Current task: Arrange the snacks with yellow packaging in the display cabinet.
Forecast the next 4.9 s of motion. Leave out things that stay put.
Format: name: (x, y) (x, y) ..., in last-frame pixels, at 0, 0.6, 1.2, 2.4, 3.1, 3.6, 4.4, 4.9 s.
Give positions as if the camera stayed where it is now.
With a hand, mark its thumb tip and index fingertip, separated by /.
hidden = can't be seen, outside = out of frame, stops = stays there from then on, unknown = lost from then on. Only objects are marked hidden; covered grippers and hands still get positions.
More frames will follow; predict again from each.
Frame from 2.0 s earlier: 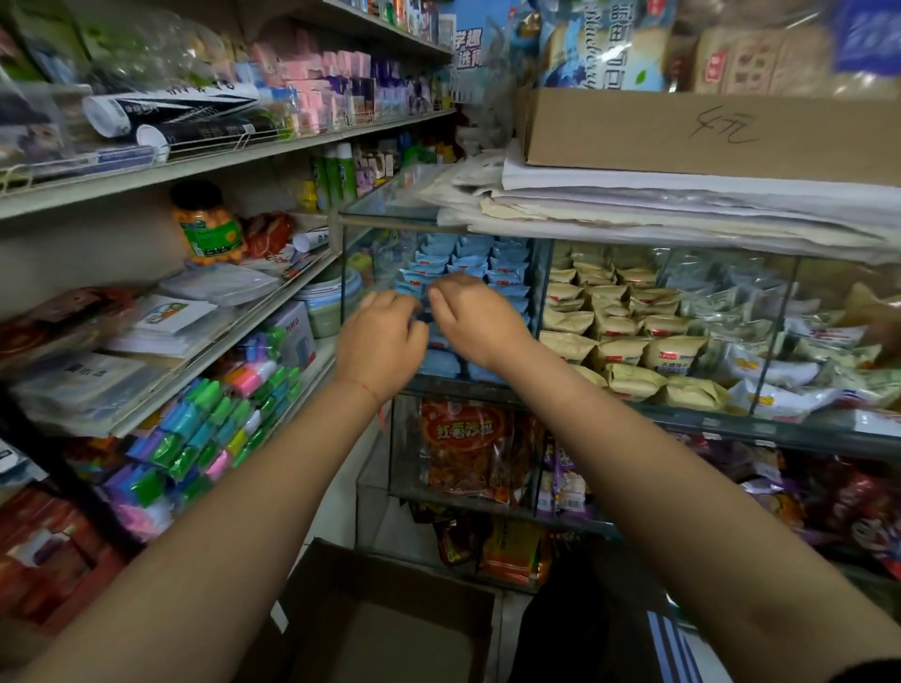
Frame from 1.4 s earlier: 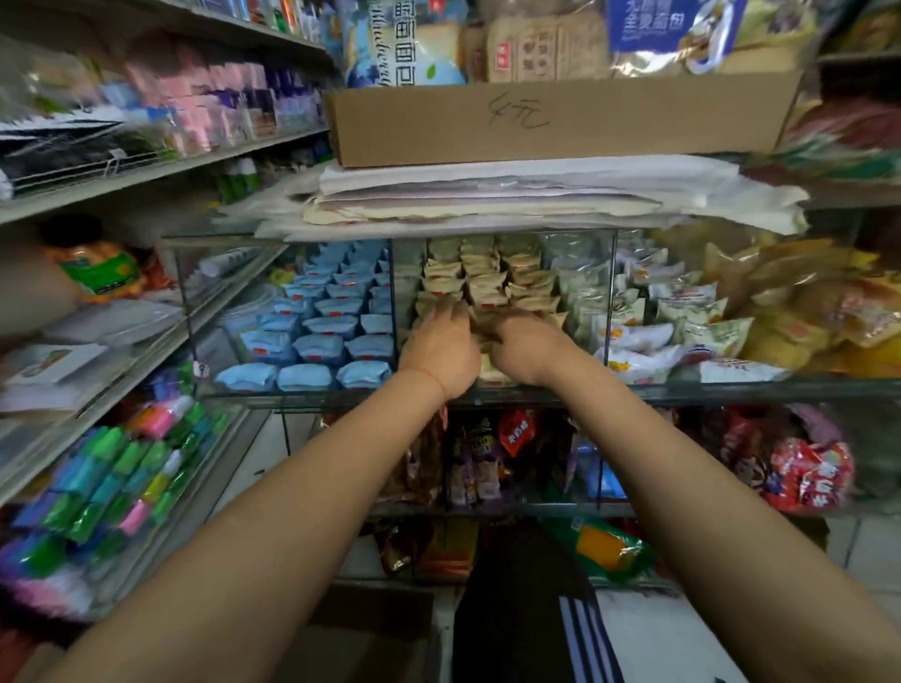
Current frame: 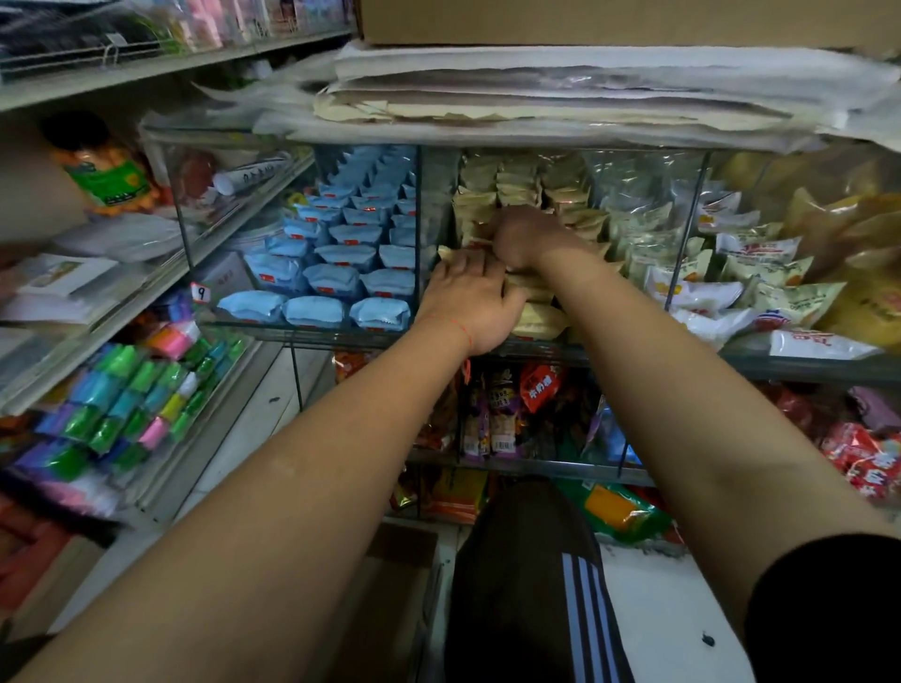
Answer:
left hand: (512, 284)/(497, 258) (527, 312)/(490, 280) (463, 311)/(472, 299) (523, 325)/(510, 287) (543, 302)/(532, 268) (524, 279)/(505, 241) (528, 281)/(501, 236) (522, 283)/(496, 236)
right hand: (496, 241)/(492, 242) (497, 227)/(472, 235) (521, 336)/(509, 300) (596, 327)/(589, 306) (599, 284)/(584, 271) (581, 252)/(567, 249) (528, 215)/(519, 208) (496, 226)/(476, 225)

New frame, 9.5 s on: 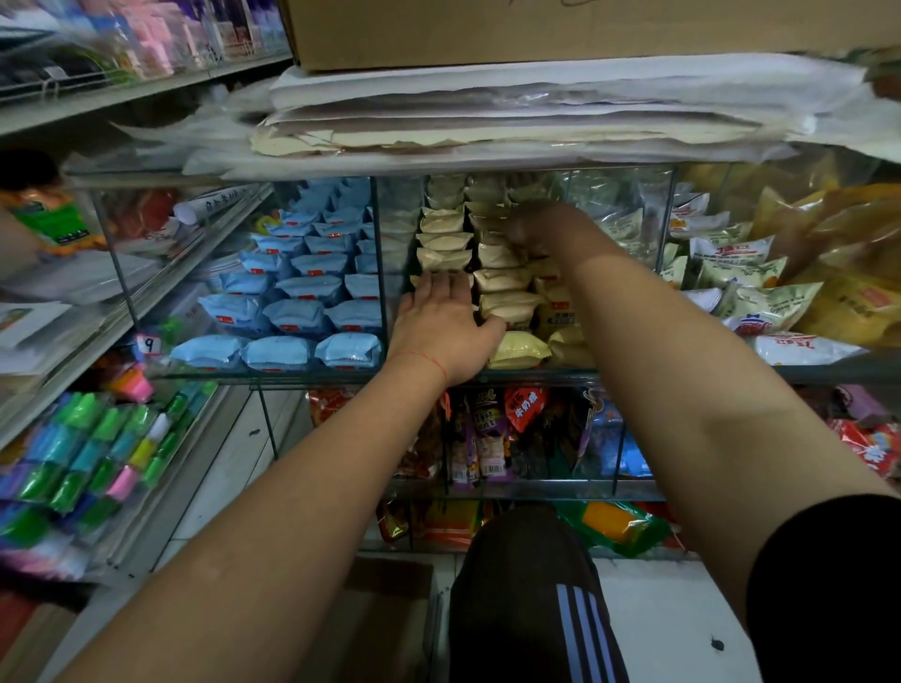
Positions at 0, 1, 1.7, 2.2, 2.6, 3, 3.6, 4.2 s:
left hand: (495, 311)/(460, 266) (496, 310)/(461, 263) (501, 336)/(468, 308) (475, 394)/(459, 352) (463, 387)/(441, 366) (470, 348)/(449, 351) (515, 318)/(517, 284) (514, 292)/(507, 265)
right hand: (506, 234)/(520, 232) (496, 244)/(491, 242) (469, 240)/(434, 247) (440, 278)/(423, 297) (454, 282)/(434, 300) (529, 286)/(507, 291) (580, 310)/(566, 301) (555, 283)/(545, 272)

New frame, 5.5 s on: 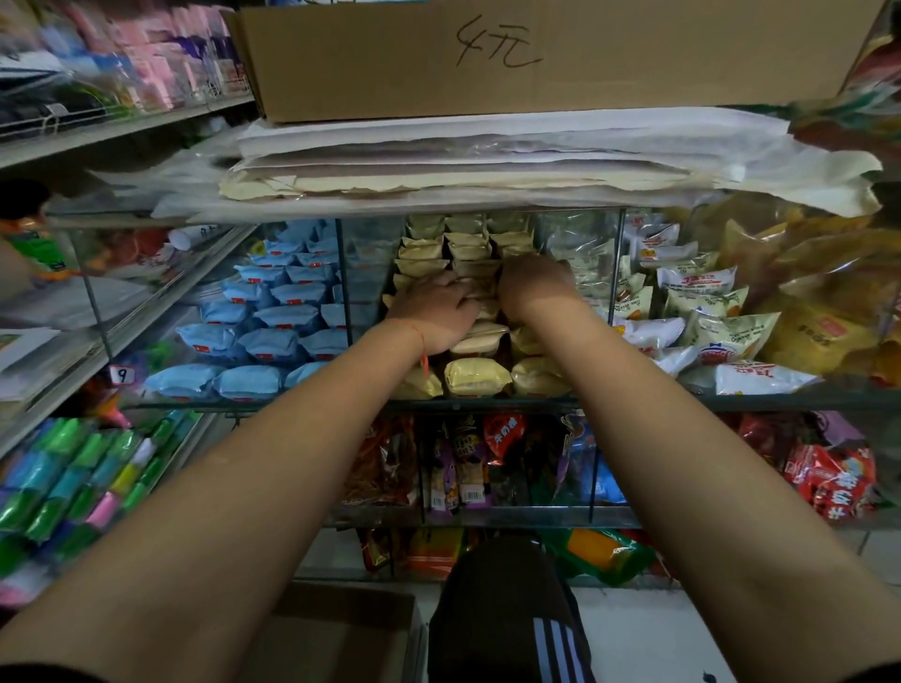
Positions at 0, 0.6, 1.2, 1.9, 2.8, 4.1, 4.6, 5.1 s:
left hand: (475, 296)/(473, 283) (474, 283)/(467, 267) (476, 290)/(471, 266) (461, 324)/(453, 293) (457, 328)/(447, 293) (456, 333)/(430, 291) (448, 325)/(434, 293) (441, 324)/(433, 299)
right hand: (516, 291)/(519, 276) (518, 286)/(520, 281) (512, 269)/(519, 268) (509, 279)/(513, 265) (456, 266)/(480, 247) (424, 255)/(437, 252) unknown

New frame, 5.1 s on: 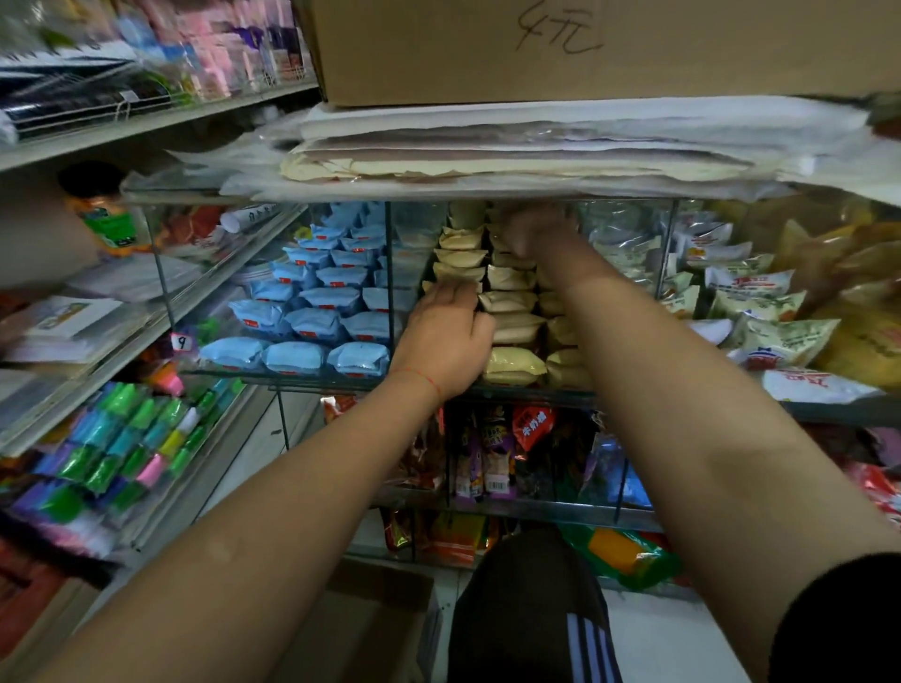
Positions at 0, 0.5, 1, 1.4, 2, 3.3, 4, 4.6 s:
left hand: (483, 313)/(475, 288) (509, 341)/(510, 317) (507, 333)/(506, 318) (510, 298)/(500, 285) (508, 297)/(501, 283) (504, 306)/(496, 295) (501, 309)/(494, 302) (502, 311)/(500, 292)
right hand: (512, 225)/(522, 209) (503, 303)/(486, 288) (523, 287)/(493, 286) (528, 249)/(526, 246) (503, 254)/(495, 248) (556, 247)/(556, 238) (560, 267)/(558, 264) (559, 298)/(564, 284)

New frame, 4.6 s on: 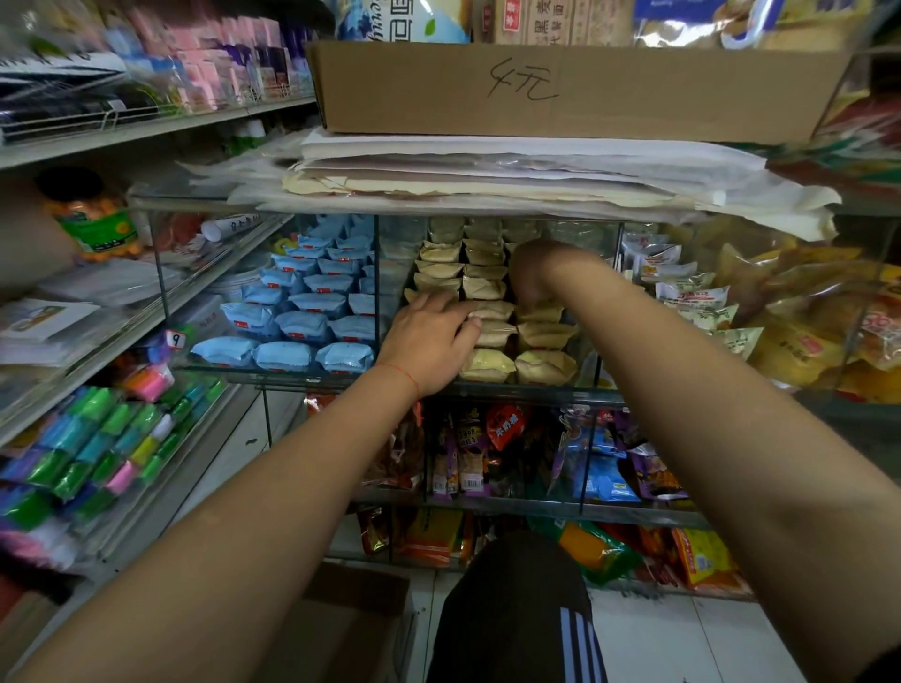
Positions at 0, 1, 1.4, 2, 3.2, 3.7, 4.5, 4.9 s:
left hand: (474, 315)/(472, 299) (478, 314)/(467, 289) (471, 317)/(450, 288) (465, 323)/(460, 323) (408, 395)/(410, 382) (416, 348)/(430, 343) (413, 343)/(413, 347) (413, 345)/(411, 347)
right hand: (524, 306)/(529, 293) (532, 251)/(531, 246) (509, 251)/(515, 236) (463, 244)/(466, 243) (418, 326)/(433, 289) (471, 375)/(448, 349) (497, 344)/(458, 350) (486, 347)/(467, 349)

